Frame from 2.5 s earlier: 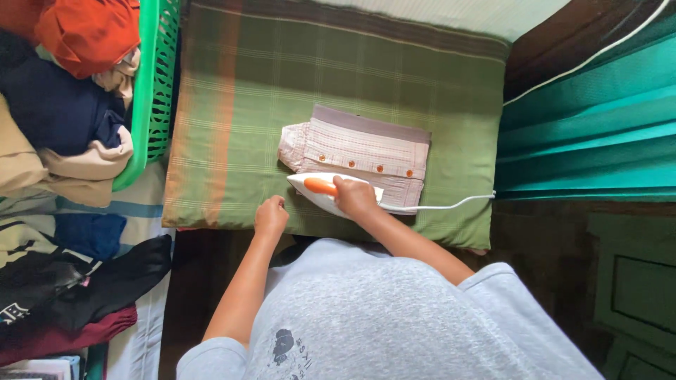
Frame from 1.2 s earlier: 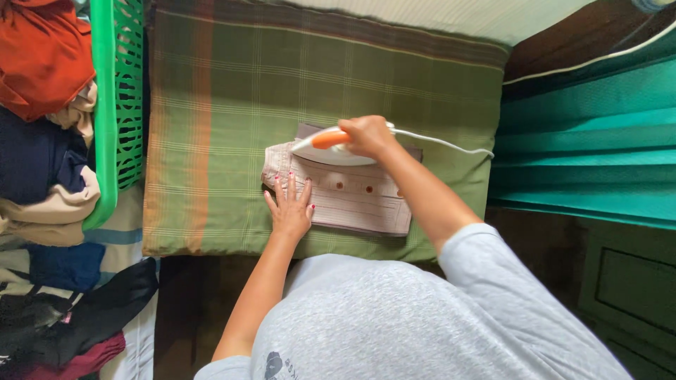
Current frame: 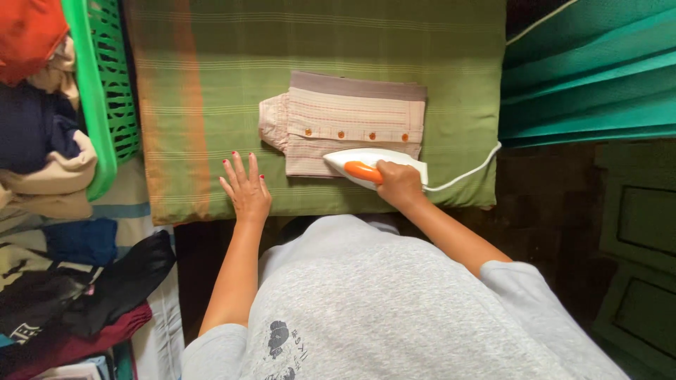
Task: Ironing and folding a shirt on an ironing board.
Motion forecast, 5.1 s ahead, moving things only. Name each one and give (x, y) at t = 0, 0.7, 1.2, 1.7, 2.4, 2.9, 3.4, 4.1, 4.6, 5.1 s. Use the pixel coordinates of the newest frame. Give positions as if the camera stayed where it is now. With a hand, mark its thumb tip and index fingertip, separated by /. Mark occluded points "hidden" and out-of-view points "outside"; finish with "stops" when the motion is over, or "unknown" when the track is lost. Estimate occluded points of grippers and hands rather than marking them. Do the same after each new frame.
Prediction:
white and orange iron: (375, 169) (392, 190) (464, 190) (452, 157) (452, 157) (452, 157) (452, 157) (433, 148) (367, 89) (344, 52)
folded pink ruffled shirt: (349, 126) (349, 126) (349, 126) (349, 126) (311, 134) (333, 122) stops
left hand: (261, 178)/(252, 154) (294, 171)/(294, 147) (303, 168)/(290, 144) (300, 170)/(291, 148) (294, 151)/(298, 143) (234, 145)/(224, 123) (348, 180)/(365, 162) (350, 190)/(362, 171) (352, 189)/(362, 167) (345, 189)/(359, 167)
right hand: (379, 177)/(378, 172) (389, 195)/(388, 191) (460, 190)/(470, 186) (391, 159)/(407, 143) (364, 178)/(364, 156) (384, 212)/(378, 205) (379, 174)/(383, 166) (442, 156)/(454, 148) (381, 103)/(389, 91) (362, 62)/(368, 51)

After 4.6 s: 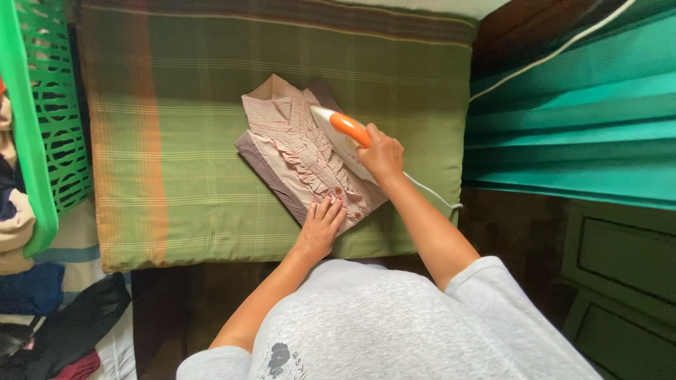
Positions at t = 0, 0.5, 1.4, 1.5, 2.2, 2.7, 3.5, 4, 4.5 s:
white and orange iron: (346, 140) (322, 103) (402, 235) (376, 251) (291, 204) (293, 211) (376, 251) (346, 206) (334, 183)
left hand: (333, 230)/(343, 208) (326, 229)/(340, 208) (300, 259)/(313, 242) (274, 254)/(282, 235) (257, 251)/(222, 225) (256, 250)/(227, 225) (311, 221)/(331, 208) (304, 210)/(312, 200) (292, 171)/(290, 173)
right hand: (361, 146)/(368, 135) (340, 105)/(346, 94) (411, 235)/(421, 227) (389, 251)/(399, 240) (293, 212)/(306, 201) (292, 223)/(305, 211) (379, 263)/(390, 251) (352, 218)/(365, 206) (337, 189)/(345, 171)

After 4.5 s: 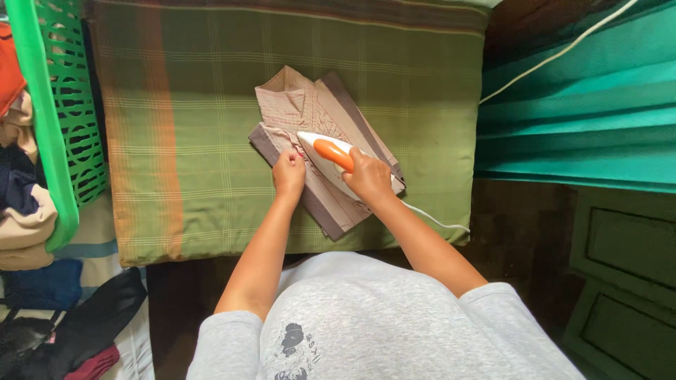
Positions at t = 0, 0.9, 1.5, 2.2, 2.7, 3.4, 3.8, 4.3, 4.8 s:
white and orange iron: (340, 163) (341, 173) (350, 189) (335, 161) (328, 157) (323, 158) (323, 167) (340, 187) (332, 178)
left hand: (298, 157)/(296, 159) (271, 218)/(233, 196) (274, 223)/(232, 198) unknown
right hand: (343, 172)/(351, 155) (352, 185)/(358, 170) (361, 194)/(367, 182) (346, 170)/(354, 159) (335, 165)/(341, 150) (318, 148)/(325, 136) (322, 165)/(327, 148) (346, 195)/(355, 177) (330, 187)/(340, 169)

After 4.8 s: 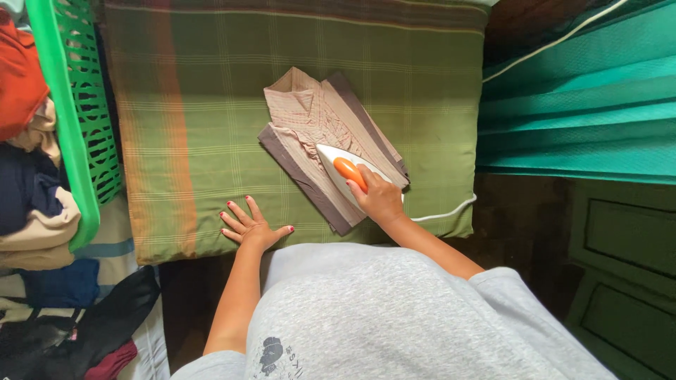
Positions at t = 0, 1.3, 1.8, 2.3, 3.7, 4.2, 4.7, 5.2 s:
white and orange iron: (352, 174) (349, 139) (350, 177) (323, 157) (318, 158) (359, 190) (359, 146) (380, 187)
right hand: (350, 183)/(360, 165) (350, 133)/(357, 125) (348, 179)/(359, 169) (318, 157)/(333, 151) (315, 160)/(329, 152) (353, 190)/(366, 181) (353, 139)/(366, 132) (367, 184)/(379, 174)

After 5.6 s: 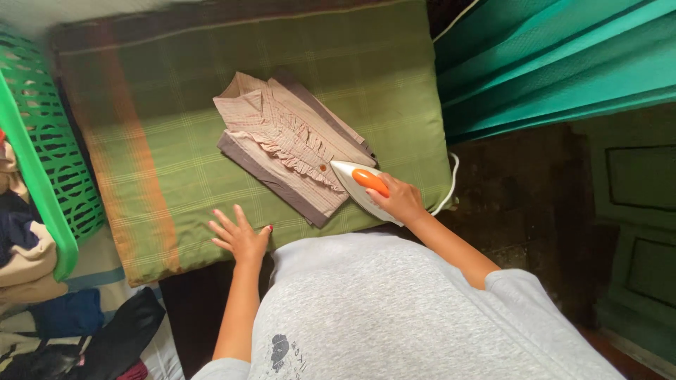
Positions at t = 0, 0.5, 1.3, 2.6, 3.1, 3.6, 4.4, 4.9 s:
white and orange iron: (370, 189) (392, 69) (378, 62) (332, 114) stops
folded pink ruffled shirt: (294, 146) (294, 146) (294, 146) (276, 240) outside outside outside outside
left hand: (275, 229)/(234, 206) (301, 198)/(291, 197) (306, 183)/(303, 182) (238, 285)/(230, 261) outside outside outside outside
right hand: (369, 190)/(378, 173) (393, 94)/(396, 80) (377, 99)/(385, 85) (302, 222)/(286, 205) outside outside outside outside

